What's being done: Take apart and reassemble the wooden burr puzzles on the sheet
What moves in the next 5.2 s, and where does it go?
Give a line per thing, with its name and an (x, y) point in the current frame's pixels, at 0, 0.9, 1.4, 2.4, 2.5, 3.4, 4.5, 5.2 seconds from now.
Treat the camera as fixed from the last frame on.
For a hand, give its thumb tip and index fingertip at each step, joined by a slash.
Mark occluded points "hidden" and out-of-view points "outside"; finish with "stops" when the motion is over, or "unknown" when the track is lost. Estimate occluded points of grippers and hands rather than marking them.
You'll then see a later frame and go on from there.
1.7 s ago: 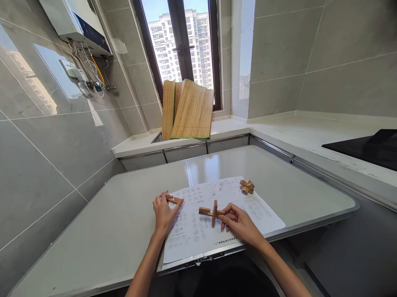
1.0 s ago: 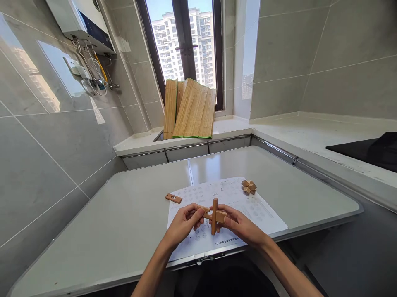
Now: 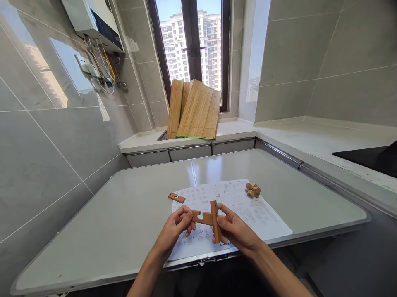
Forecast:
flat notched wooden piece: (202, 218) (185, 209) (179, 206) (183, 205) (182, 204) (178, 204) stops
flat slotted wooden piece: (215, 221) (194, 220) (181, 220) (182, 213) (181, 211) (178, 210) stops
right hand: (215, 217)/(209, 211) (194, 220)/(196, 220) (185, 216)/(185, 216) (230, 216)/(229, 221) (230, 216)/(229, 221) (231, 214)/(231, 218) (231, 214)/(231, 217) (247, 198)/(249, 200)

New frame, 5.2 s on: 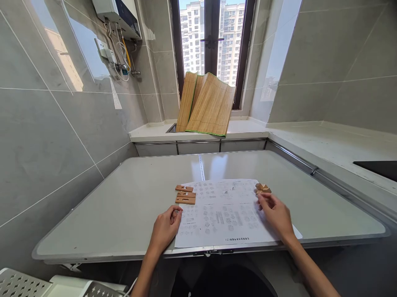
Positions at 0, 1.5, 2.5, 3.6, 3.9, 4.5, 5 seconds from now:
chunky wooden burr puzzle: (262, 191) (227, 237) (221, 218) (202, 205) (198, 206) (200, 207) (194, 207)
left hand: (182, 212)/(182, 214) (231, 257)/(234, 226) (232, 233)/(227, 214) (205, 218)/(199, 207) (192, 213)/(183, 207) (197, 212)/(200, 212) (199, 211)/(198, 221)
right hand: (258, 196)/(258, 198) (233, 245)/(223, 251) (229, 223)/(226, 220) (211, 206)/(209, 203) (209, 207)/(208, 205) (206, 207)/(205, 205) (201, 211)/(199, 209)

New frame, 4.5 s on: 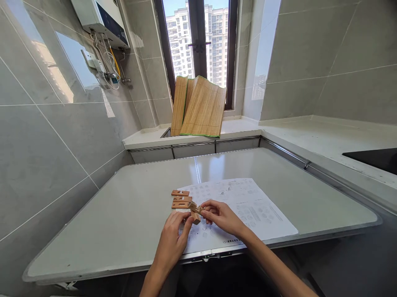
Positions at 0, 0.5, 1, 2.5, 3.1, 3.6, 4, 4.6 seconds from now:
chunky wooden burr puzzle: (194, 212) (188, 213) (182, 221) (179, 217) stops
left hand: (191, 218)/(195, 217) (193, 217)/(194, 227) (181, 225)/(184, 224) (172, 230)/(167, 212) (165, 222)/(162, 217) stops
right hand: (200, 212)/(200, 210) (195, 217)/(194, 214) (193, 229)/(192, 231) (213, 217)/(211, 216) (234, 211)/(232, 215) stops

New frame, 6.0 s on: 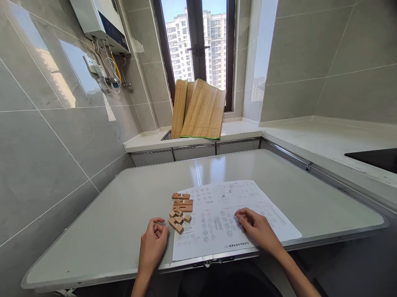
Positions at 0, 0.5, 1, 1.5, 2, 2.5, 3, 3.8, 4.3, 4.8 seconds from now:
flat notched wooden piece: (181, 196) (181, 196) (181, 196) (181, 196) (181, 196) (181, 196) (184, 194) (191, 195) stops
flat notched wooden piece: (184, 202) (184, 202) (184, 202) (184, 202) (184, 202) (188, 200) (189, 200) (196, 202) stops
left hand: (165, 227)/(164, 223) (164, 227)/(164, 223) (165, 227)/(164, 224) (165, 227)/(165, 224) (183, 209)/(178, 203) (192, 203)/(183, 193) (191, 202)/(186, 199) (198, 207)/(196, 203) (199, 207)/(196, 202) (194, 207)/(192, 196)

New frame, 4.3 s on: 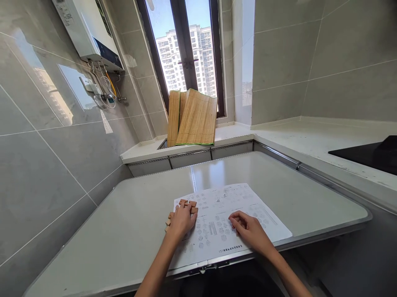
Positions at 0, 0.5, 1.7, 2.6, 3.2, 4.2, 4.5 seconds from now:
flat notched wooden piece: (188, 203) (188, 203) (210, 211) (223, 219) (220, 216) stops
flat notched wooden piece: (193, 210) (192, 210) (216, 219) (220, 229) (219, 226) (213, 225) (213, 225)
flat slotted wooden piece: hidden hidden (216, 227) (214, 234) (210, 230) (204, 224) (203, 223)
left hand: (194, 214)/(192, 209) (190, 215)/(188, 204) (216, 232)/(220, 219) (222, 245)/(214, 216) (218, 241)/(208, 214) (210, 233)/(197, 210) (207, 232)/(197, 210)
right hand: (230, 218)/(230, 223) (231, 218)/(230, 223) (230, 224)/(230, 228) (226, 227)/(227, 221) (224, 229)/(227, 229) (217, 222)/(216, 228) (218, 221)/(216, 226)

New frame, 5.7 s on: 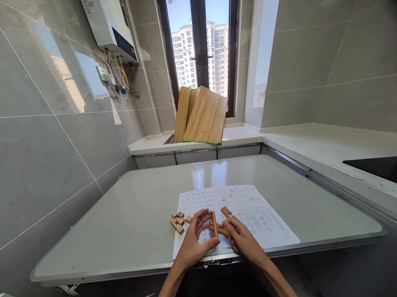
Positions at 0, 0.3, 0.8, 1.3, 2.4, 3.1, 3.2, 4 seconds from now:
flat notched wooden piece: (226, 212) (226, 212) (226, 212) (226, 212) (226, 212) (231, 219) (234, 220) (226, 223)
flat notched wooden piece: (220, 229) (220, 230) (215, 230) (213, 228) (211, 231) (237, 204) (238, 205) (231, 215)
flat slotted wooden piece: (214, 225) (216, 226) (218, 229) (218, 228) (218, 231) (241, 208) (243, 208) (237, 215)
left hand: (218, 240)/(209, 210) (220, 244)/(211, 213) (224, 247)/(213, 215) (224, 248)/(213, 214) (225, 253)/(214, 215) (224, 212)/(230, 207) (231, 218)/(236, 213) (220, 209)/(220, 209)
right hand: (224, 221)/(225, 231) (225, 222)/(226, 231) (224, 221)/(220, 225) (225, 222)/(225, 229) (223, 224)/(222, 231) (244, 211)/(241, 209) (245, 211)/(243, 209) (241, 218)/(237, 216)

